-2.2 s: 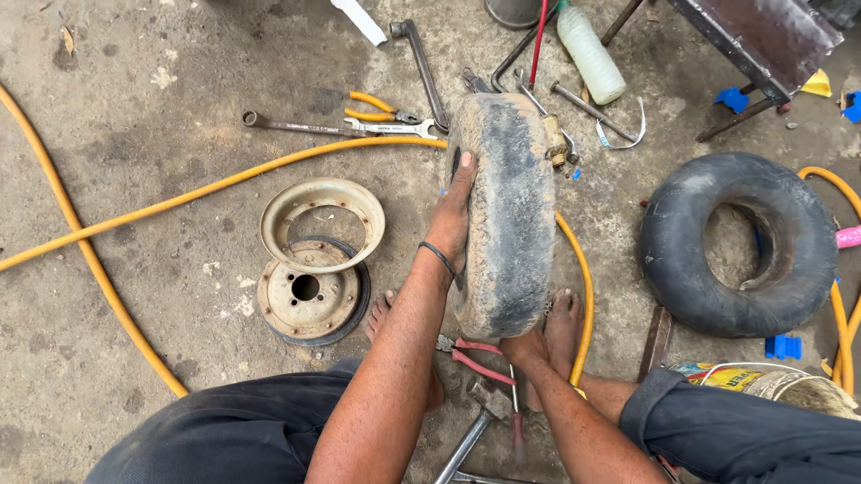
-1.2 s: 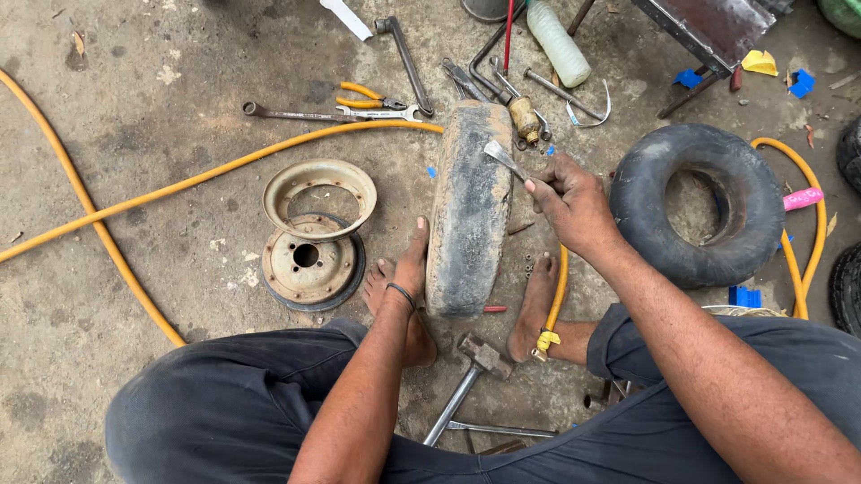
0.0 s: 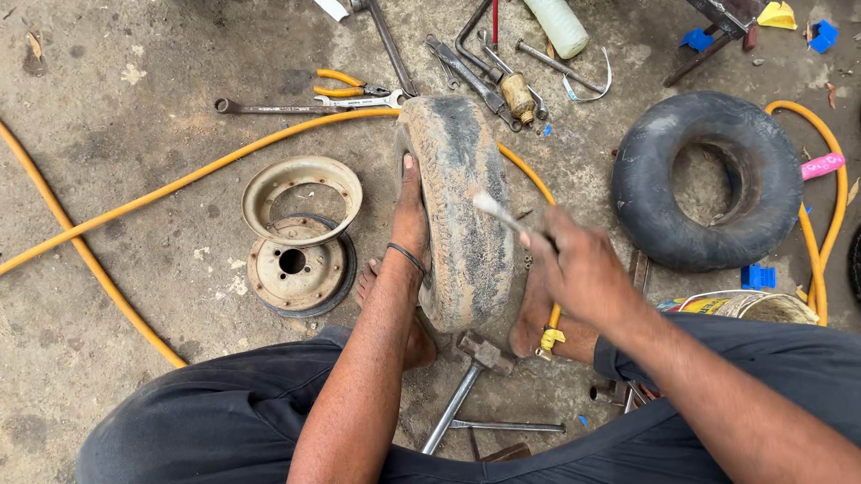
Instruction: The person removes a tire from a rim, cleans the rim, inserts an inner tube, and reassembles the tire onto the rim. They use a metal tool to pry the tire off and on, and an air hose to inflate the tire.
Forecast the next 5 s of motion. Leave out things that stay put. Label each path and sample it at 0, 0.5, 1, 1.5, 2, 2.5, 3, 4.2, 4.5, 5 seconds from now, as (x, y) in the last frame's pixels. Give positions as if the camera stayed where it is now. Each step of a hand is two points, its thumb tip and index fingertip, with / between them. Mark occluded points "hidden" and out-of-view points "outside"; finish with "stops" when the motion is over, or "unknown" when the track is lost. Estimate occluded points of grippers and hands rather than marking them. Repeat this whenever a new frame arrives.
worn dusty tire: (457, 212) (445, 203) (452, 208) (437, 197) (426, 188) (430, 184) (427, 184) (441, 186) (445, 186) (433, 186)
red-handled flat screwdriver: (518, 229) (512, 246) (514, 205) (521, 276) (491, 229) (512, 236) (508, 272) (560, 215) (563, 221) (539, 218)
left hand: (407, 160)/(445, 161) (389, 158)/(427, 155) (390, 149)/(437, 143) (369, 144)/(414, 133) (376, 168)/(416, 156) (379, 162)/(418, 153) (383, 176)/(422, 167) (426, 189)/(459, 167) (430, 193)/(463, 173) (409, 198)/(449, 174)
right hand: (520, 234)/(540, 237) (514, 248)/(529, 249) (525, 235)/(541, 233) (515, 263)/(528, 259) (495, 241)/(509, 233) (513, 247)/(526, 252) (503, 259)/(517, 262) (548, 217)/(566, 217) (556, 226)/(575, 228) (534, 230)/(545, 215)

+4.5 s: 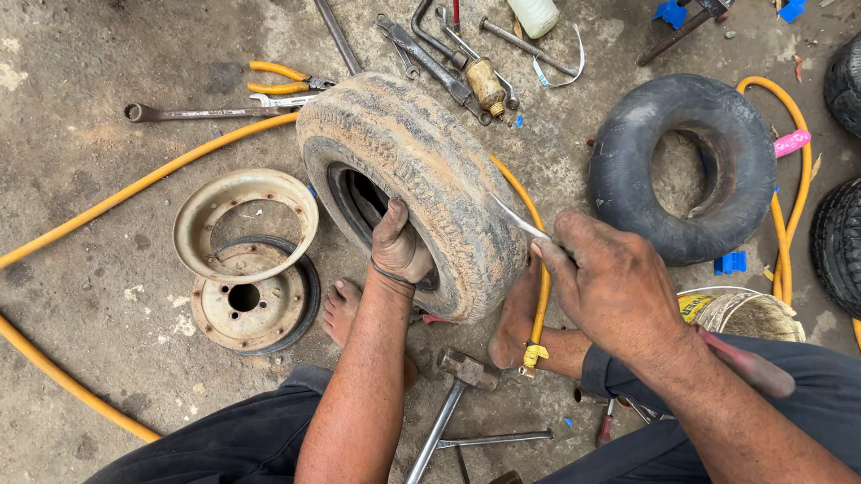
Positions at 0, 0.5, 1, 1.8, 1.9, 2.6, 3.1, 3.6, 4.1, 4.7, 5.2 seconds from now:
worn dusty tire: (412, 195) (397, 197) (387, 194) (400, 167) (410, 183) (412, 161) (403, 174) (407, 175) (419, 177) (423, 176) (430, 199)
red-handled flat screwdriver: (545, 239) (520, 239) (499, 234) (512, 201) (502, 218) (491, 199) (482, 230) (492, 214) (494, 242) (513, 241) (622, 190)
left hand: (396, 206)/(430, 177) (373, 215)/(415, 180) (355, 211)/(402, 175) (379, 177)/(414, 154) (361, 164)/(406, 142) (365, 165)/(409, 147) (340, 149)/(384, 127) (345, 155)/(390, 132) (364, 159)/(406, 141) (363, 157)/(405, 141) (339, 149)/(391, 113)
right hand: (539, 250)/(560, 250) (515, 256)/(526, 238) (495, 252)/(508, 230) (506, 211)/(531, 215) (506, 228)/(529, 232) (495, 217)/(511, 215) (483, 236)/(489, 230) (492, 221)/(504, 218) (493, 248)/(508, 242) (513, 248)/(529, 240) (626, 205)/(639, 210)

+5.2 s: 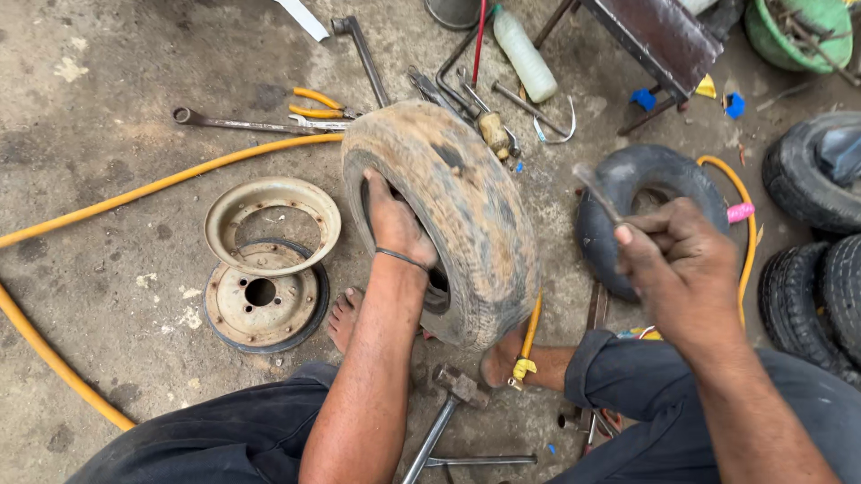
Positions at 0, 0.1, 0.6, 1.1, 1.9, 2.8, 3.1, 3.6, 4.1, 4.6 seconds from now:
worn dusty tire: (440, 222) (446, 224) (420, 221) (442, 235) (418, 207) (402, 211) (393, 213) (386, 211) (407, 230) (408, 224)
red-handled flat screwdriver: (616, 218) (639, 223) (507, 246) (521, 251) (508, 252) (493, 307) (484, 304) (472, 287) (510, 296) (512, 289)
left hand: (366, 167)/(413, 144) (355, 163)/(411, 140) (374, 183)/(413, 176) (410, 199)/(444, 202) (397, 199)/(427, 199) (350, 186)/(382, 175) (330, 176)/(370, 157) (324, 182)/(356, 165) (344, 193)/(381, 171) (366, 210)/(403, 180)
right hand: (620, 230)/(629, 235) (646, 237)/(652, 244) (523, 273)/(510, 244) (528, 257)/(517, 238) (505, 274)/(500, 249) (498, 326)/(493, 301) (491, 329)/(485, 303) (478, 313)/(468, 281) (513, 311)/(504, 288) (510, 303)/(508, 288)

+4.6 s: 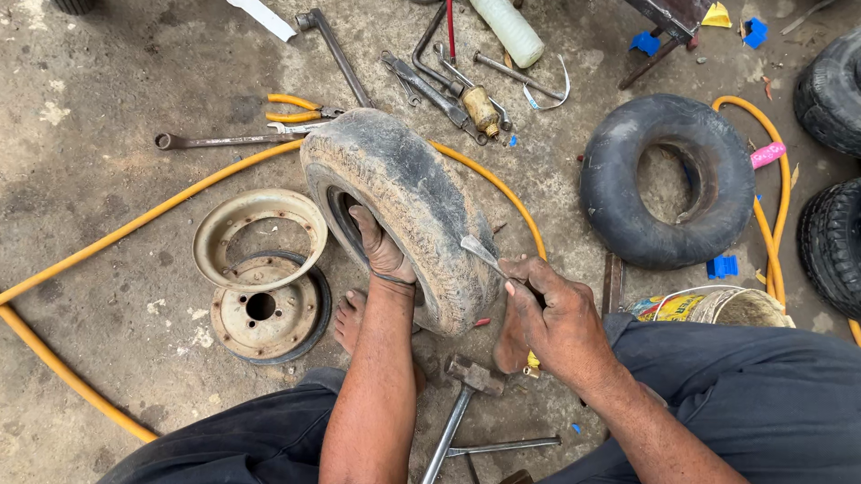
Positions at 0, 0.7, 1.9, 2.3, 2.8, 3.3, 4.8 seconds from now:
worn dusty tire: (401, 219) (387, 211) (512, 153) (414, 187) (412, 200) (443, 225) (455, 200)
red-handled flat screwdriver: (509, 276) (511, 284) (495, 371) stops
left hand: (354, 212)/(391, 174) (323, 178)/(376, 163) (136, 199)/(181, 181) (298, 155)/(302, 164) (382, 160)/(353, 120) (375, 167)/(357, 175) (224, 212)/(267, 161)
right hand: (509, 290)/(507, 275) (504, 272)/(507, 272) (598, 229)/(639, 128) (474, 275)/(521, 178) (493, 283)/(524, 189) (550, 253)/(541, 206) (626, 173)/(575, 148)

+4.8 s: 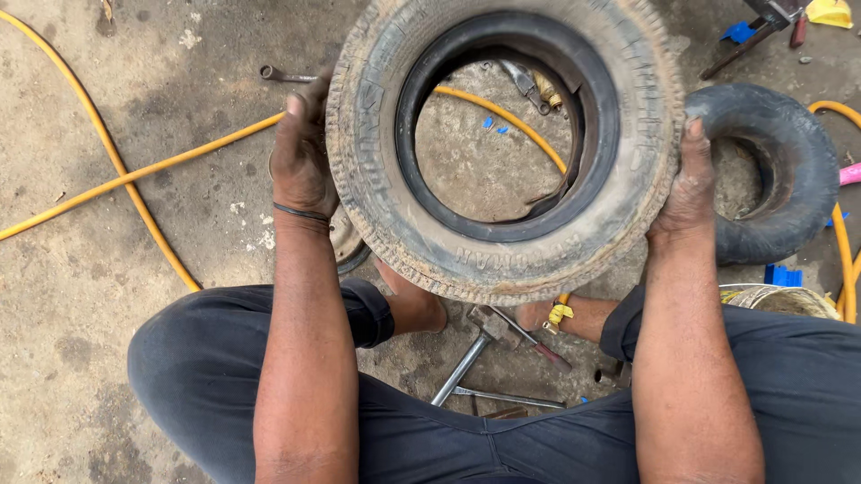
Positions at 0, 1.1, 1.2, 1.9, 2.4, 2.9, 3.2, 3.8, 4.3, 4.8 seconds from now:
worn dusty tire: (503, 141) (459, 180) (454, 183) (422, 197) (464, 189) (473, 190) (454, 170) (450, 144) (471, 165) (468, 143)
black inner tube: (751, 175) (751, 175) (751, 175) (751, 175) (751, 175) (751, 175) (751, 175) (736, 178) (727, 183) (597, 82)
beige ring-shaped rim half: (322, 158) (322, 158) (322, 158) (322, 158) (322, 158) (322, 158) (322, 158) (322, 158) (322, 158) (385, 128)
left hand: (307, 110)/(348, 83) (310, 164)/(319, 162) (341, 230)/(335, 234) (465, 201)/(465, 215) (463, 207)/(465, 231) (477, 209)/(465, 225) (502, 211)/(492, 202) (493, 214)/(460, 218) (501, 224)/(474, 238) (422, 164)/(401, 133)
right hand: (677, 138)/(633, 117) (520, 168)/(547, 135) (508, 170)/(528, 151) (499, 196)/(525, 175) (530, 158)/(553, 150) (561, 164)/(574, 156) (547, 141)/(557, 131) (635, 165)/(721, 141) (658, 186)/(724, 158) (545, 142)/(609, 44)

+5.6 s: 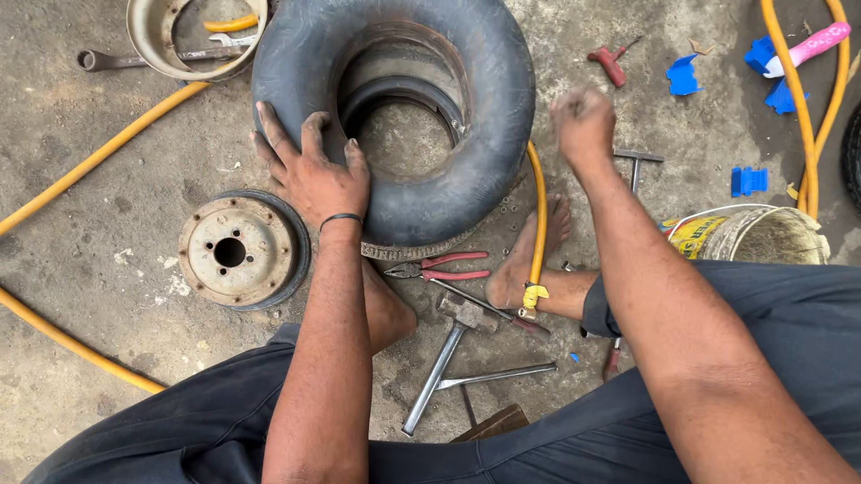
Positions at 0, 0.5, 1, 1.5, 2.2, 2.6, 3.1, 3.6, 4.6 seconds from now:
black inner tube: (394, 108) (400, 107) (389, 112) (380, 138) (398, 140) (390, 142) (384, 142) stops
small metal valve tool: hidden hidden (522, 93) (435, 135) (447, 133) (443, 147) stops
left hand: (350, 149)/(325, 116) (348, 152)/(325, 124) (454, 230)/(429, 148) (428, 228)/(393, 171) (432, 145)/(417, 123) (431, 144)/(417, 145) (437, 150)/(423, 142) (430, 147)/(414, 148) (433, 155)/(419, 139)
right hand: (558, 97)/(554, 104) (513, 187)/(519, 167) (507, 90)/(504, 78) (420, 139)/(420, 129) (435, 133)/(442, 122) (435, 150)/(435, 137) (435, 146)/(431, 135) (432, 155)/(439, 148) (434, 159)/(433, 148)

